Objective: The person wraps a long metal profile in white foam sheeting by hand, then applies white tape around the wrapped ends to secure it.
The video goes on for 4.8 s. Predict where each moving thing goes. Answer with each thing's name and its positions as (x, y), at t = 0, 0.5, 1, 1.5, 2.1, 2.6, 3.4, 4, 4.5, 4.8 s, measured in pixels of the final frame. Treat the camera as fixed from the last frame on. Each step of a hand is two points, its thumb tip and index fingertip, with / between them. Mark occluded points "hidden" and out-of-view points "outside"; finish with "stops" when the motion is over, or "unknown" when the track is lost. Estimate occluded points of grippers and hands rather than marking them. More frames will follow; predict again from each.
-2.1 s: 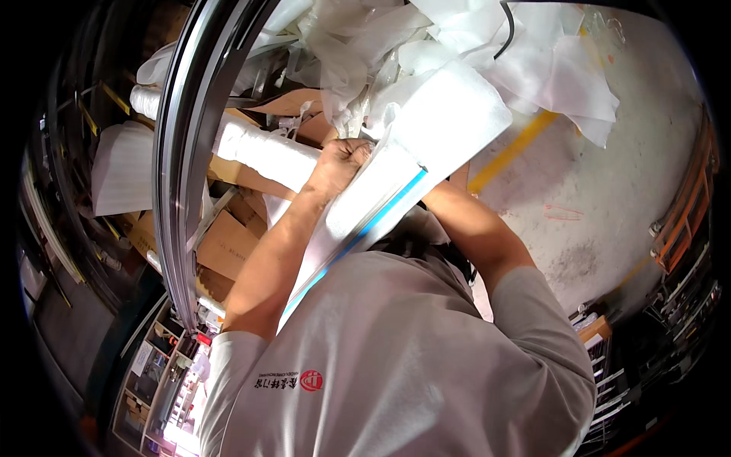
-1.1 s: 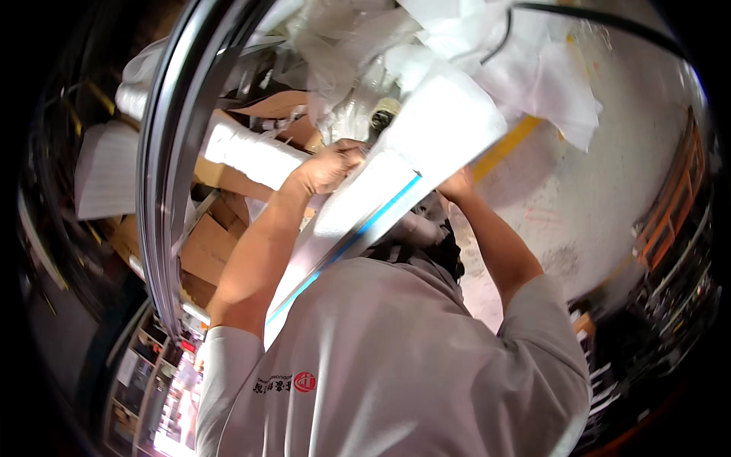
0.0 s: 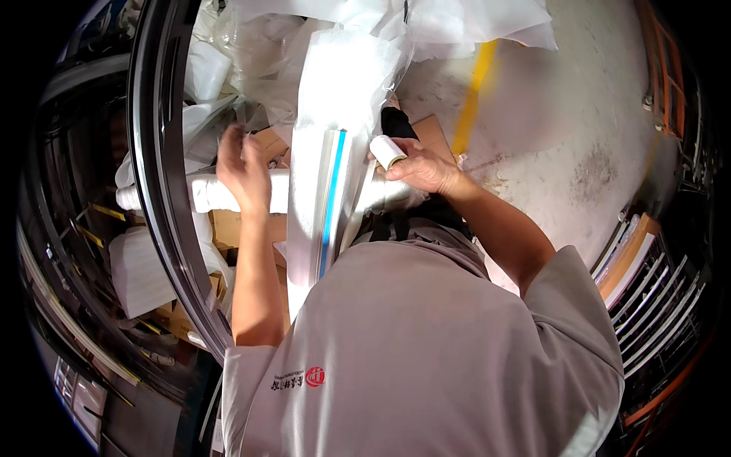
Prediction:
small roll of white wrapping tape: (387, 152) (366, 167) (380, 188) (337, 189) (374, 172) (406, 144) (356, 132) (319, 125) (303, 131) (296, 141)
left hand: (249, 138)/(245, 126) (356, 196)/(350, 177) (369, 173)/(365, 169) (234, 161)/(243, 156) (245, 133)/(254, 136) (334, 132)/(348, 131) (348, 121)/(364, 126) (321, 124)/(325, 135) (316, 125)/(320, 135) (306, 144)/(309, 137)
right hand: (389, 174)/(372, 155) (359, 197)/(357, 174) (379, 207)/(390, 157) (339, 209)/(337, 161) (365, 191)/(375, 143) (413, 157)/(415, 130) (399, 165)/(392, 144) (337, 160)/(325, 134) (365, 144)/(364, 125) (357, 152)/(352, 131)

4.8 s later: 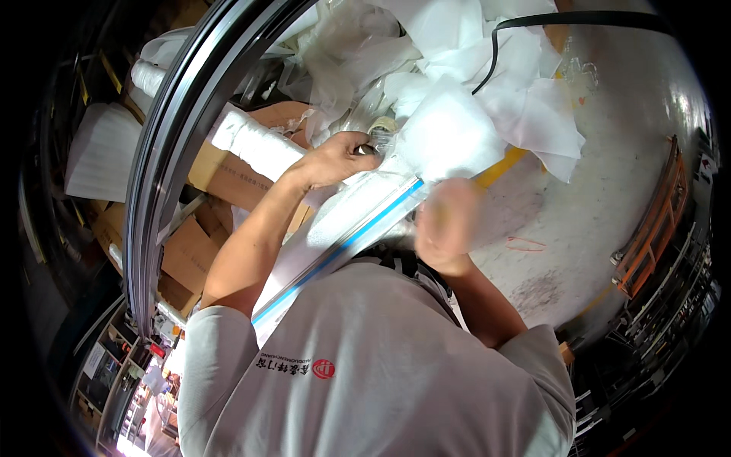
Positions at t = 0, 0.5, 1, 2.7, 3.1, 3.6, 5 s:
small roll of white wrapping tape: (365, 150) (369, 182) (415, 222) (344, 150) (386, 220) hidden (360, 141)
left hand: (379, 161)/(373, 153) (374, 186)/(367, 152) (376, 131)/(382, 142) (357, 142)/(363, 145) (388, 186)/(384, 144) (374, 230)/(398, 191) (367, 150)/(374, 139)
right hand: (424, 202)/(434, 184) (361, 209)/(379, 164) (409, 232)/(437, 204) (383, 198)/(378, 173) (380, 230)/(387, 218) (389, 225)/(413, 184) (385, 165)/(393, 144)

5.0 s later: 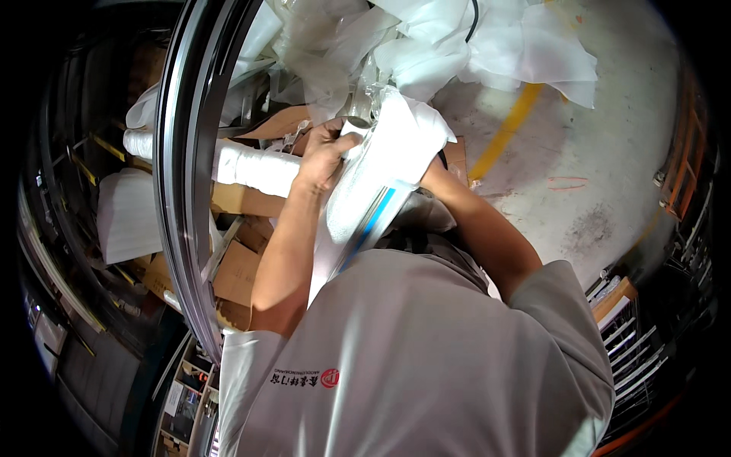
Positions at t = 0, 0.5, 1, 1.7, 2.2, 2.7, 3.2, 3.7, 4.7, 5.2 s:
small roll of white wrapping tape: (354, 133) (386, 183) (418, 192) (378, 157) (349, 134) (347, 124) (380, 107) (461, 156) (368, 157) (419, 190)
left hand: (364, 139)/(368, 126) (393, 197)/(380, 165) (399, 178)/(407, 163) (358, 120)/(377, 128) (357, 135)/(361, 121) (359, 105)/(359, 105) (385, 126)/(370, 91) (357, 96)/(363, 97) (385, 171)/(380, 152) (320, 168)/(328, 159)
right hand: (392, 146)/(393, 121) (388, 199)/(397, 153) (417, 200)/(433, 160) (394, 169)/(388, 148) (405, 121)/(399, 113) (385, 149)/(372, 129) (404, 135)/(399, 83) (443, 172)/(477, 125) (408, 187)/(441, 136) (400, 200)/(439, 168)

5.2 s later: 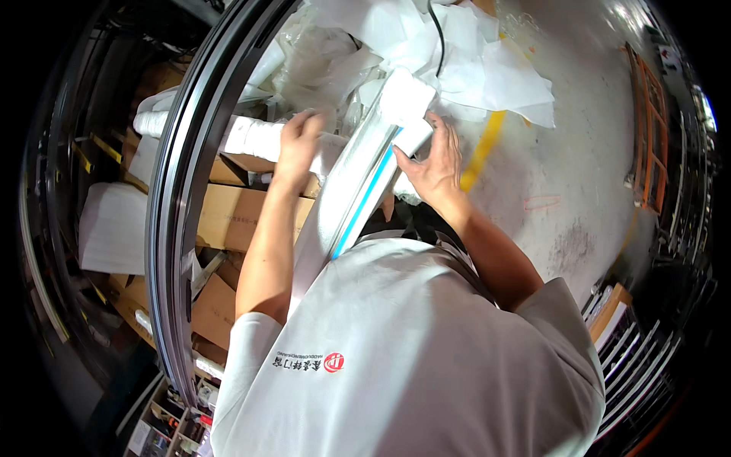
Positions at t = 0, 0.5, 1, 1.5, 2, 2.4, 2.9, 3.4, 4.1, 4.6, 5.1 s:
small roll of white wrapping tape: (412, 137) (403, 170) (413, 219) (389, 205) (388, 198) (388, 197) (373, 202) (397, 209) (348, 210) (314, 211) (313, 254)
left hand: (329, 122)/(333, 125) (335, 181)/(355, 191) (339, 205)/(356, 218) (315, 188)/(332, 194) (366, 259)/(369, 261) (347, 236)/(344, 232) (360, 236)/(363, 233) (334, 244)/(338, 238) (289, 210)/(299, 212) (320, 210)/(327, 207) (321, 260)/(316, 245)
right hand: (396, 152)/(427, 115) (390, 182)/(412, 158) (402, 230)/(419, 205) (386, 212)/(385, 195) (386, 205)/(383, 189) (383, 202)/(381, 193) (367, 195)/(362, 192) (386, 219)/(393, 197) (344, 230)/(348, 203) (342, 233)/(341, 213) (318, 273)/(317, 243)

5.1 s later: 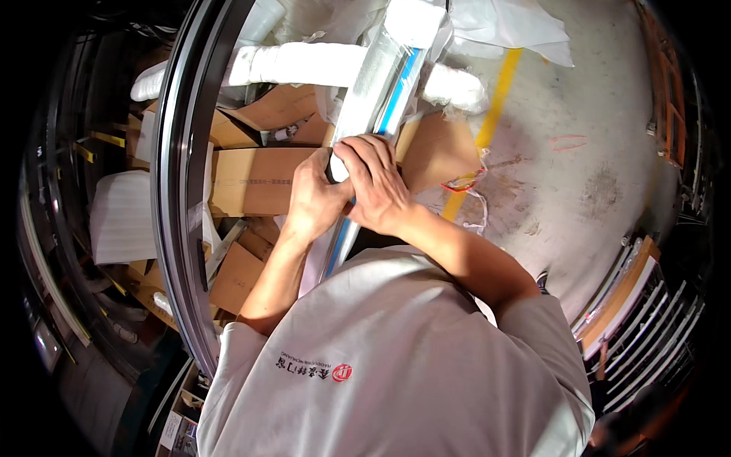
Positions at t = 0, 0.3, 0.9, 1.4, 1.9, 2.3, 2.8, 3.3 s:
small roll of white wrapping tape: (339, 167) (392, 179) (333, 187) (294, 192) (319, 222) (314, 224) (309, 226) (311, 264)
left hand: (349, 173)/(342, 159) (290, 158)/(306, 154) (324, 169)/(335, 167) (303, 195)/(309, 186) (301, 213)/(305, 208) (325, 207)/(340, 211) (315, 231)/(319, 220) (320, 271)/(309, 255)
right hand: (347, 194)/(344, 146) (377, 195)/(405, 156) (323, 198)/(323, 170) (368, 198)/(380, 173) (324, 233)/(326, 208) (356, 227)/(360, 210) (360, 227)/(360, 211) (316, 274)/(306, 256)

